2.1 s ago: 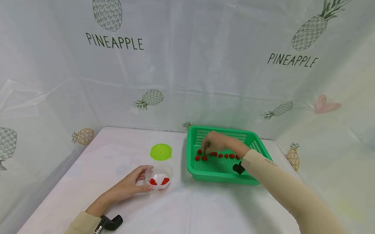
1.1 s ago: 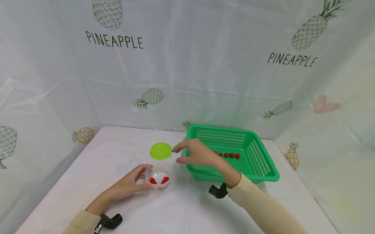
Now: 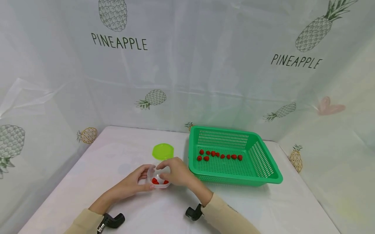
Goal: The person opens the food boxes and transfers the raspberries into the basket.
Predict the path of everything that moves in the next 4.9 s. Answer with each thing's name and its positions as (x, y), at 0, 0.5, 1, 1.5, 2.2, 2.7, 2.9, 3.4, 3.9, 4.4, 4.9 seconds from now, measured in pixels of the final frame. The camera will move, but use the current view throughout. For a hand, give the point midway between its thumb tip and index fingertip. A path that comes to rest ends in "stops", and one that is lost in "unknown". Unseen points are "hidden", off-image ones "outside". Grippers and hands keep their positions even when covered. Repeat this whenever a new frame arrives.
red raspberry: (154, 181) (154, 181) (154, 181) (154, 181) (154, 181) (153, 181) (153, 181) (158, 170) (176, 148) (201, 137) (211, 144)
right hand: (157, 175) (156, 178) (156, 180) (156, 181) (154, 182) (154, 183) (154, 183) (158, 171) (177, 151) (203, 138) (212, 145)

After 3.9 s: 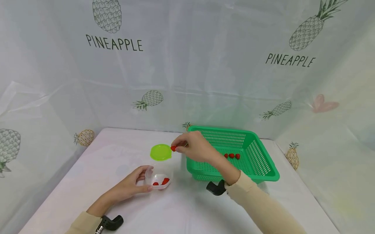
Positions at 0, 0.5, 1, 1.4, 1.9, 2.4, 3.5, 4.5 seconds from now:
red raspberry: (173, 148) (198, 136) (208, 144) (210, 151) (211, 154) (210, 158) hidden (210, 157)
right hand: (174, 151) (200, 138) (210, 145) (212, 152) (213, 154) (212, 158) (182, 161) (162, 177)

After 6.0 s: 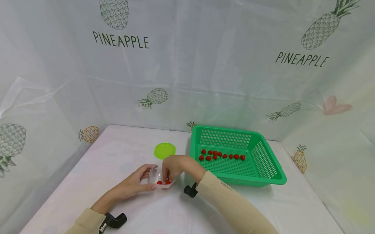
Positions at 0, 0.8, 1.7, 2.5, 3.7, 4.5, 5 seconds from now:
red raspberry: (168, 183) (165, 176) (195, 146) (219, 143) (222, 157) (221, 160) (221, 160)
right hand: (167, 184) (165, 176) (197, 148) (221, 144) (223, 157) (225, 155) (216, 151)

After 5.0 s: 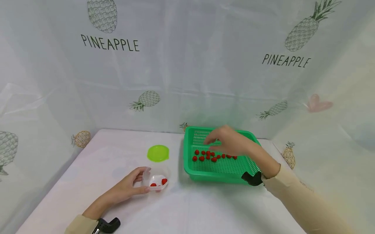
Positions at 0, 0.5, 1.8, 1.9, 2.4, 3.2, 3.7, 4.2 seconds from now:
red raspberry: (153, 185) (153, 185) (153, 185) (153, 185) (152, 184) (151, 181) (154, 172) (180, 153)
right hand: (208, 150) (170, 174) (153, 183) (153, 184) (152, 186) (151, 185) (154, 174) (181, 156)

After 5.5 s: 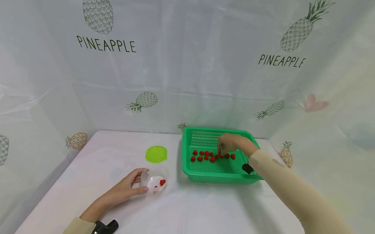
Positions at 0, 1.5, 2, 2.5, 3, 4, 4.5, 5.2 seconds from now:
red raspberry: (156, 187) (156, 187) (156, 187) (156, 187) (156, 187) (154, 186) (152, 184) (176, 155)
right hand: (222, 155) (219, 155) (190, 158) (162, 173) (155, 181) (154, 190) (153, 186) (177, 160)

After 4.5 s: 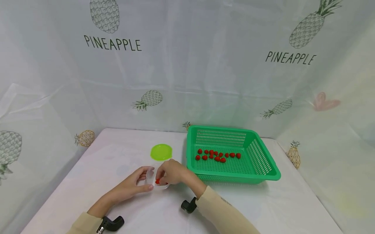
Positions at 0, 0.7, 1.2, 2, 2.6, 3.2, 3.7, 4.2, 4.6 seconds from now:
red raspberry: (158, 182) (181, 154) (217, 144) (230, 144) (228, 149) (228, 155) (227, 159) stops
right hand: (158, 184) (182, 158) (220, 147) (232, 145) (231, 150) (231, 157) (230, 160) (231, 153) (215, 142)

